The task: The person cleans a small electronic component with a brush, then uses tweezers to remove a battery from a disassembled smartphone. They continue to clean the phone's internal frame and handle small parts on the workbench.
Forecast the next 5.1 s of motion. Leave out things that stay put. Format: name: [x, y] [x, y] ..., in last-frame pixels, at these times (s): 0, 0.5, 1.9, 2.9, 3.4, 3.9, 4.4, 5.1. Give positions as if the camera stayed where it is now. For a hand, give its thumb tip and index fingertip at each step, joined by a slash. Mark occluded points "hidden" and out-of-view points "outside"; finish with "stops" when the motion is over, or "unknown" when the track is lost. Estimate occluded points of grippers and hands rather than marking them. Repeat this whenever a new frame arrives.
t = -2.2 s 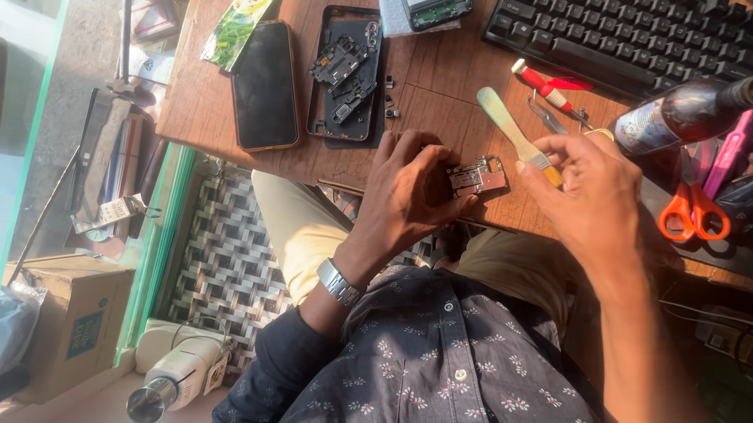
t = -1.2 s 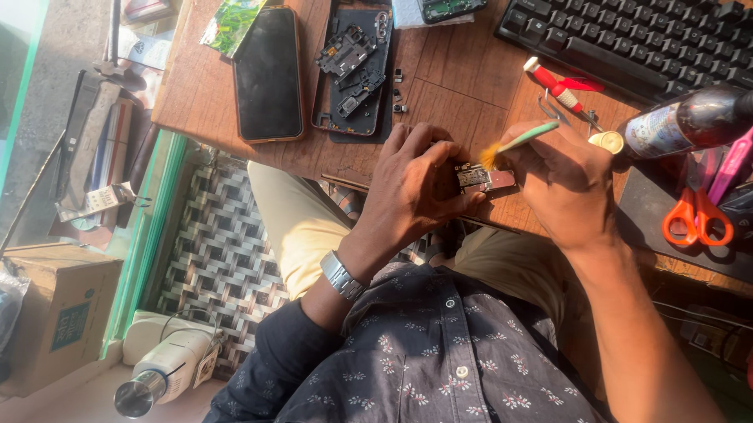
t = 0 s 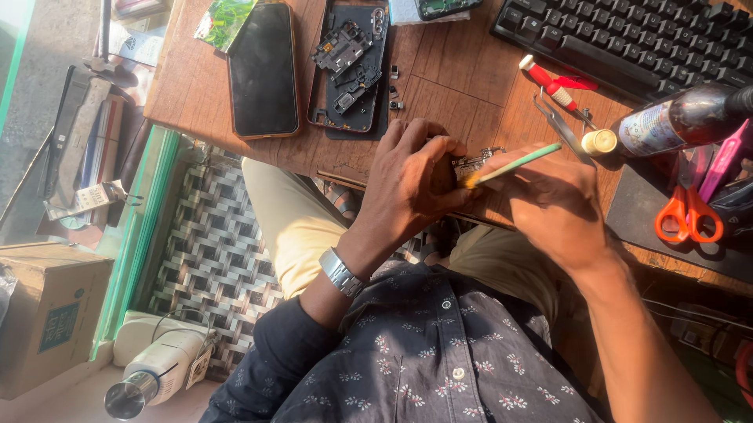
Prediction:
green-handled brush with yellow bristles: [511, 166] [541, 130] [508, 148] [553, 119] [564, 111] [571, 123] [563, 130] [560, 127]
small phone circuit board: [474, 166] [481, 170] [484, 146] [475, 150] stops
left hand: [473, 193]/[460, 147] [476, 190]/[458, 149] [481, 176]/[457, 140] [476, 169]/[461, 129] [471, 170]/[463, 129] [463, 171]/[464, 127] [466, 167]/[463, 125] [460, 180]/[461, 130]
right hand: [502, 174]/[491, 160] [514, 143]/[514, 136] [484, 167]/[481, 164] [504, 145]/[506, 132] [514, 134]/[514, 122] [533, 144]/[539, 123] [533, 138]/[535, 124] [530, 149]/[534, 136]

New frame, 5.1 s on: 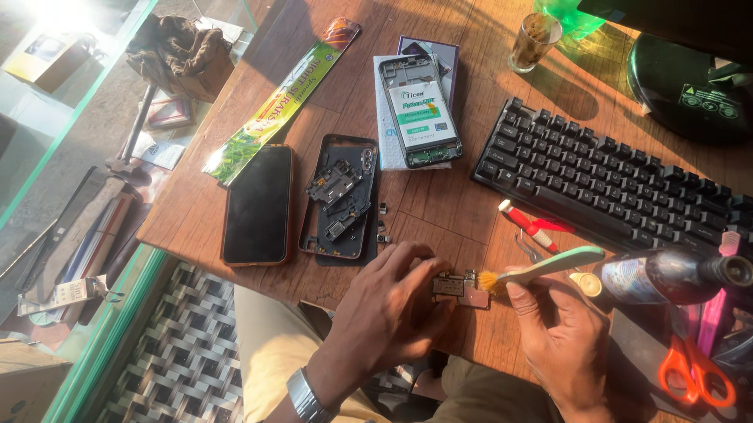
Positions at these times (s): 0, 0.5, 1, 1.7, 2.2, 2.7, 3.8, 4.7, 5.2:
green-handled brush with yellow bristles: [541, 268] [569, 282] [587, 302] [588, 279] [571, 268] [552, 288] [542, 245] [505, 248] [531, 235]
left hand: [442, 319]/[441, 267] [452, 331]/[445, 263] [460, 333]/[447, 266] [461, 325]/[448, 272] [460, 324]/[452, 270] [452, 316]/[448, 270] stops
right hand: [514, 288]/[516, 274] [512, 289]/[521, 274] [523, 300]/[529, 290] [529, 291]/[532, 275] [523, 284]/[525, 271] [517, 312]/[512, 296] [515, 283]/[513, 268] [495, 269]/[495, 259] [525, 257]/[522, 250]

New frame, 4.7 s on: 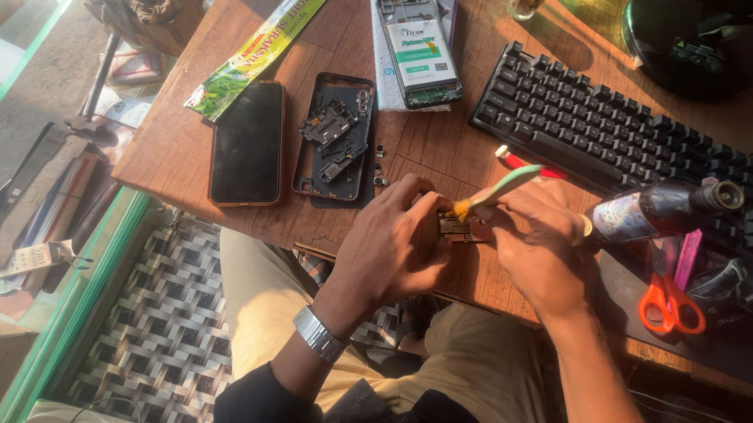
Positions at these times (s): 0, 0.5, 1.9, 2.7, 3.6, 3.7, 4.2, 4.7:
green-handled brush with yellow bristles: [497, 192] [520, 179] [518, 205] stops
metal tweezers: [535, 202] [535, 202] [535, 202] [560, 201] [528, 246] [523, 255] [531, 219] [555, 213]
left hand: [447, 253]/[447, 205] [447, 252]/[441, 208] [446, 258]/[433, 211] [464, 266]/[443, 211] [472, 278]/[453, 233] [469, 274]/[455, 235] [465, 271]/[448, 250] [465, 273]/[447, 249]
right hand: [488, 208]/[489, 197] [516, 198]/[514, 190] [658, 289]/[667, 285] [562, 227]/[577, 214] [513, 252]/[515, 234] [507, 256]/[510, 241] [507, 237]/[527, 213] [511, 229]/[537, 209]

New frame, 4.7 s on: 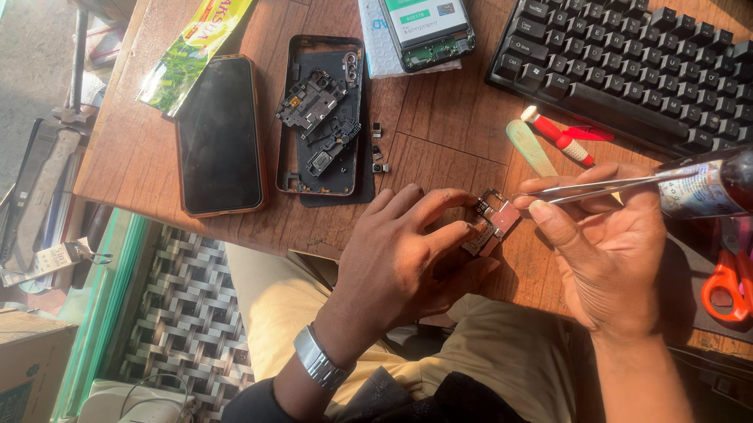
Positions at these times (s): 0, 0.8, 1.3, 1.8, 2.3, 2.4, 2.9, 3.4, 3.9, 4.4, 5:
metal tweezers: [600, 189] [584, 221] [580, 241] [584, 251] [623, 293] [622, 295] [621, 291] [596, 219] [581, 198] [577, 210] [569, 215]
left hand: [489, 268]/[466, 241] [493, 266]/[469, 229] [475, 232]/[470, 211] [465, 229]/[467, 208] [478, 246]/[465, 222] [479, 246]/[463, 222] [477, 246]/[466, 222] [479, 257]/[474, 235] [489, 265]/[467, 244] stops
right hand: [544, 210]/[576, 185] [545, 225]/[561, 209] [534, 248]/[553, 229] [541, 247]/[563, 234] [586, 269]/[613, 269] [584, 270]/[609, 271] [581, 267]/[608, 261] [542, 223]/[567, 206] [542, 208]/[569, 185] [532, 218]/[549, 194] [521, 215]/[537, 196]

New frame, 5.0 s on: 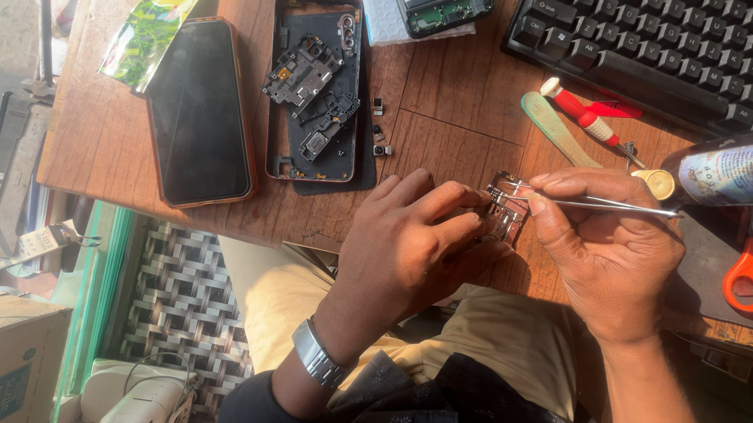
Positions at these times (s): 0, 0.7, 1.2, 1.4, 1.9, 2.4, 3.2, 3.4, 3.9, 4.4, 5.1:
metal tweezers: [598, 204] [595, 202] [595, 201] [596, 201] [594, 202] [594, 203] [582, 205] [571, 206] stops
right hand: [539, 201]/[558, 181] [538, 203]/[556, 188] [537, 203]/[555, 188] [537, 203]/[555, 188] [537, 203]/[555, 188] [539, 203]/[555, 191] [532, 211]/[545, 186] [530, 212]/[536, 191] [526, 213]/[531, 193] [528, 215]/[533, 192] [522, 216]/[531, 193]

